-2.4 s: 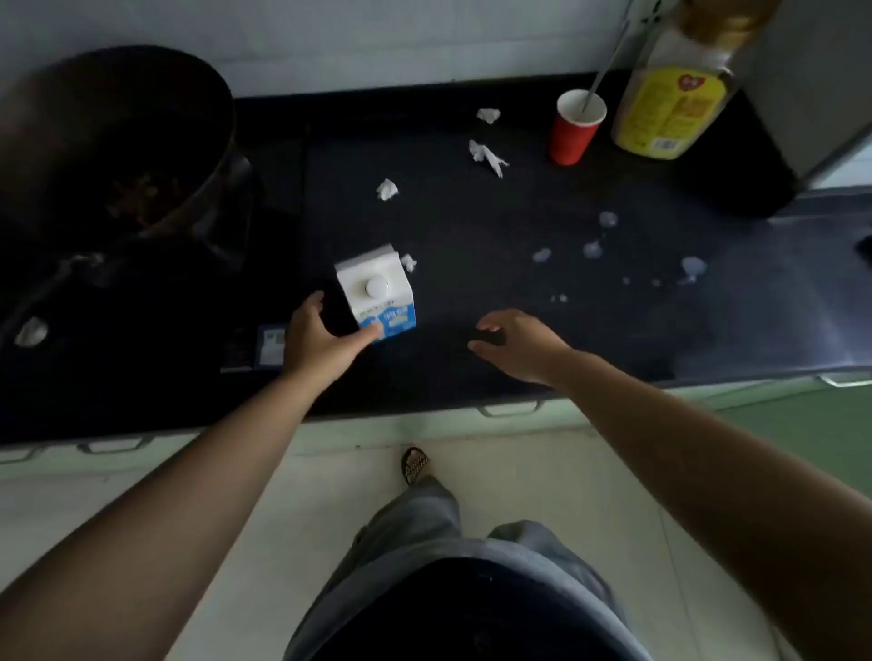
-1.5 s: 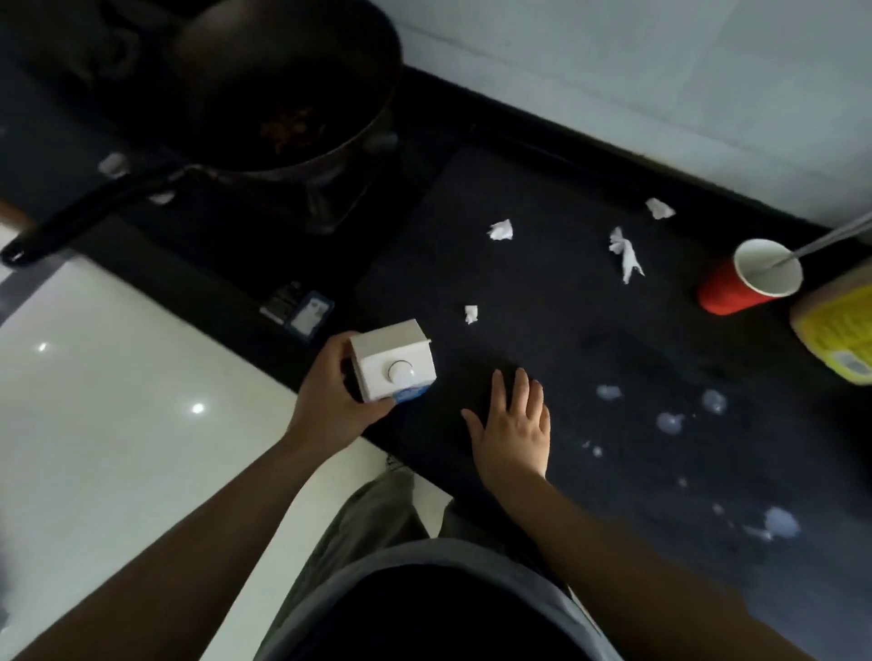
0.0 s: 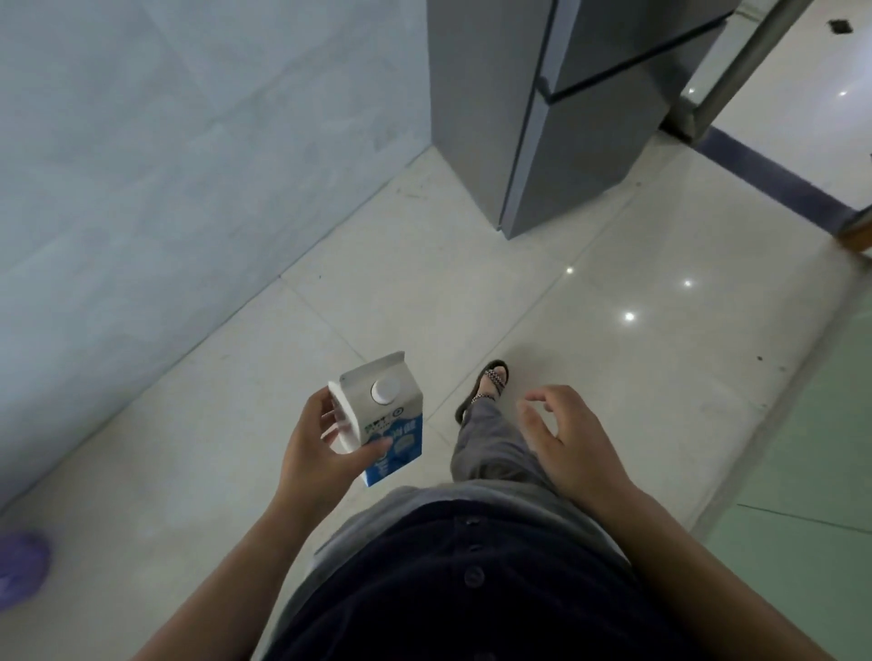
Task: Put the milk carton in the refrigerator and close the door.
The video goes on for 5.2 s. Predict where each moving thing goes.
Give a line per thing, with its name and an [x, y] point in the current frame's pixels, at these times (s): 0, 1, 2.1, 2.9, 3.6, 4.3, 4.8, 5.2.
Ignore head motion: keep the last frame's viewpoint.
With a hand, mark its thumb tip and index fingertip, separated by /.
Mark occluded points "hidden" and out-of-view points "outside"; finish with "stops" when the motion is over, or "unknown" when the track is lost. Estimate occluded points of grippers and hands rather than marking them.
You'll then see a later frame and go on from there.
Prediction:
white and blue milk carton: [380, 418] outside outside outside outside outside outside outside
gray refrigerator door: [629, 34] [629, 34] outside outside outside outside outside outside
left hand: [385, 446]/[351, 394] outside outside outside outside outside outside outside
right hand: [521, 405]/[518, 398] outside outside outside outside outside outside outside

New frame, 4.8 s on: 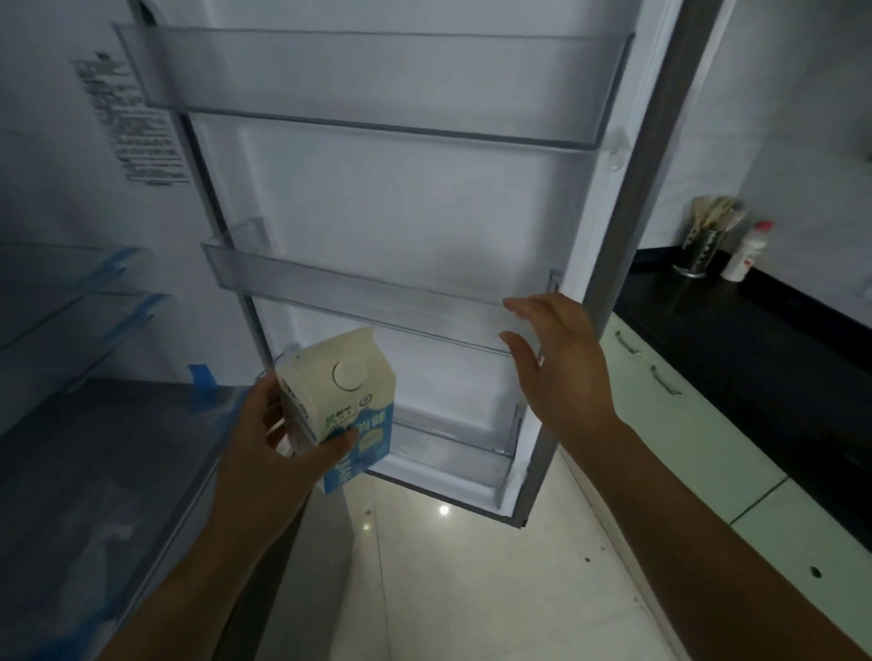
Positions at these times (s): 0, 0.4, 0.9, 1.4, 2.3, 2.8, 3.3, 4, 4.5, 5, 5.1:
white and blue milk carton: [339, 406] [375, 340] [309, 376] outside outside outside outside stops
gray refrigerator door: [409, 234] [413, 217] [303, 219] [303, 219] [303, 219] [303, 219] [303, 219] [303, 219] [429, 220] [419, 248] [412, 252]
left hand: [346, 439]/[313, 380] [379, 370]/[351, 312] [338, 393]/[276, 352] [46, 415]/outside outside outside outside [379, 249]/[377, 250] [362, 262]/[353, 264] [366, 334]/[355, 293] [371, 356]/[350, 302]
right hand: [510, 331]/[513, 304] [532, 292]/[533, 271] [426, 272]/[433, 255] [103, 351]/[98, 321] outside outside [82, 255]/[81, 246] [464, 248]/[464, 236] [497, 273]/[492, 262] [478, 372]/[482, 346] [463, 396]/[467, 358]

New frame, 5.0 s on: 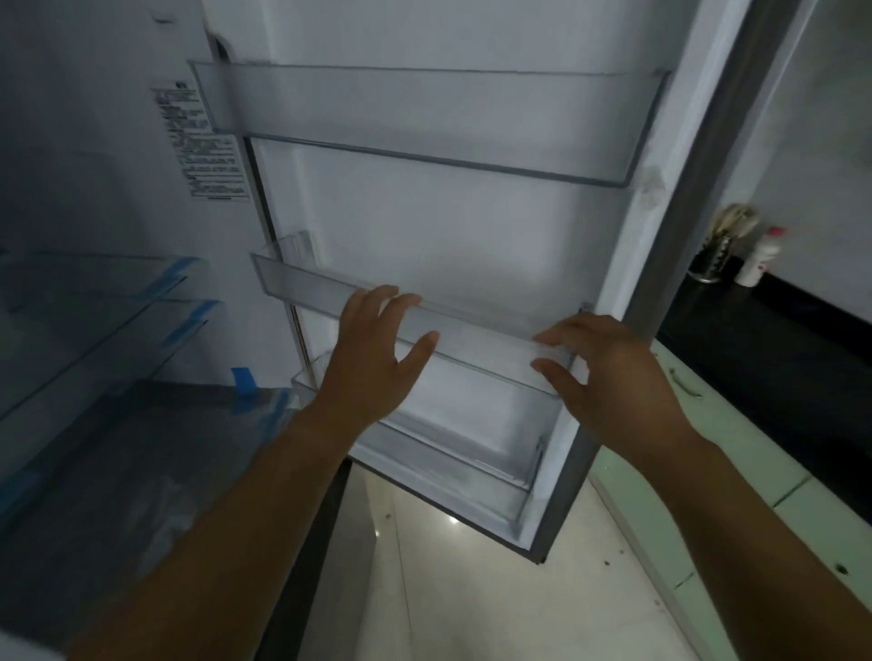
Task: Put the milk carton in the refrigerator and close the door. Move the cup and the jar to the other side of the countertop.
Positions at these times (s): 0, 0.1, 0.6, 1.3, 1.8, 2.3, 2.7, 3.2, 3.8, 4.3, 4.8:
gray refrigerator door: [456, 256] [450, 259] [430, 268] [258, 328] [144, 261] [88, 301] [183, 587] [183, 587] [183, 587] hidden hidden
left hand: [433, 333]/[417, 296] [439, 353]/[416, 305] [380, 381]/[359, 343] outside outside outside outside outside unknown
right hand: [538, 366]/[540, 344] [527, 388]/[529, 354] [633, 387]/[640, 355] [454, 523]/[459, 382] [42, 629]/outside outside [149, 632]/[64, 533] outside unknown

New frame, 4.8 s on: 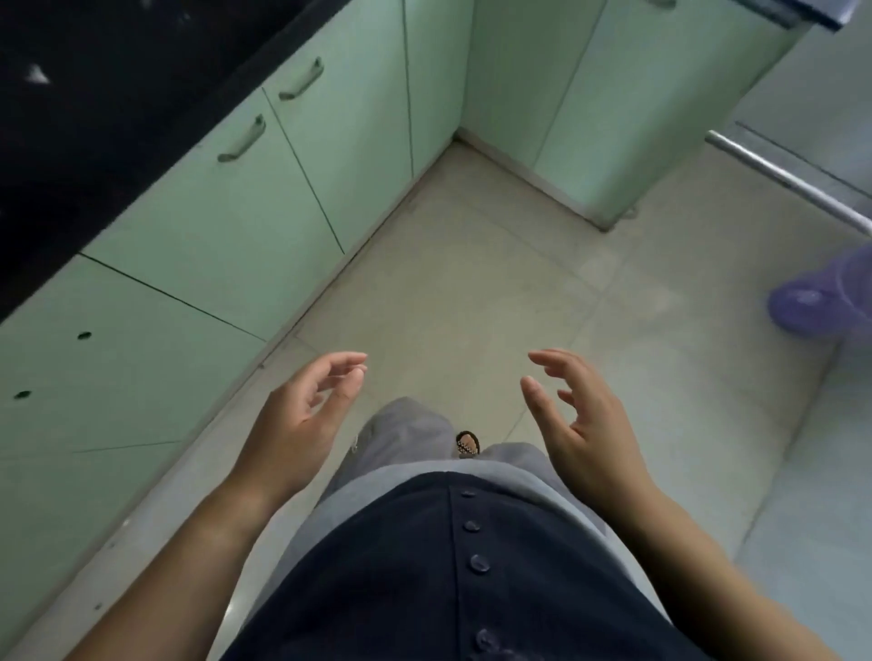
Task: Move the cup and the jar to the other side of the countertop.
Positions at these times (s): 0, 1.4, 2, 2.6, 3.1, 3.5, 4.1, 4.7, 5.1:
red paper cup: hidden outside outside outside outside outside outside outside [3, 4]
jar with gold lid and yellow label: hidden outside outside outside outside outside outside outside [20, 128]
left hand: [354, 373]/[370, 358] outside outside outside outside outside outside outside outside
right hand: [528, 381]/[524, 356] outside outside outside outside outside outside outside [33, 52]/outside

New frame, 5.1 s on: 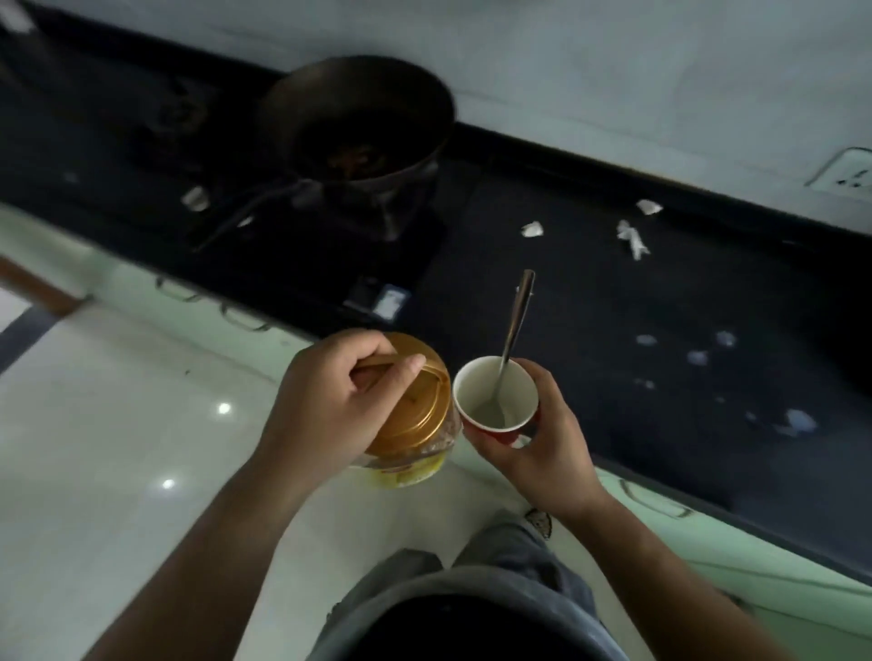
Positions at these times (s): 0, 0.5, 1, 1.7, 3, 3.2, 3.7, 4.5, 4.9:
red paper cup: [496, 401] [175, 450] outside outside outside outside outside outside outside
metal spoon: [512, 338] [132, 395] outside outside outside outside outside outside outside
jar with gold lid and yellow label: [406, 413] [97, 527] outside outside outside outside outside stops
left hand: [424, 366]/[407, 373] [35, 501]/[33, 514] outside outside outside outside outside outside outside
right hand: [463, 433]/[502, 362] [156, 496]/[173, 417] outside outside outside outside outside outside outside

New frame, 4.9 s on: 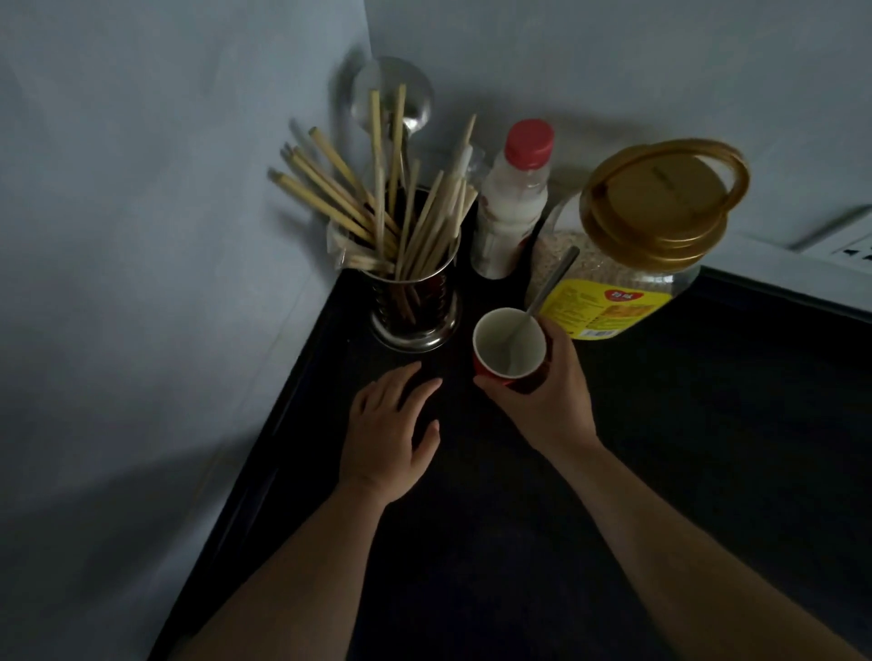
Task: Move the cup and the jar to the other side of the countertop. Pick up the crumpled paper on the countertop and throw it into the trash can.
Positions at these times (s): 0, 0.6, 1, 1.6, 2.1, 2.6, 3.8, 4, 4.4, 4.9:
metal spoon: [541, 296] [542, 323] [545, 320] [493, 146] [446, 242] hidden hidden hidden hidden hidden
left hand: [434, 422]/[433, 382] [433, 423]/[433, 384] [434, 423]/[434, 384] [426, 425]/[434, 379] [426, 430]/[435, 386] [430, 431]/[434, 385] outside outside unknown
right hand: [475, 379]/[531, 314] [545, 316]/[545, 313] [546, 312]/[550, 307] [517, 122]/[521, 118] [447, 243]/[449, 239] [507, 334]/[524, 311] unknown

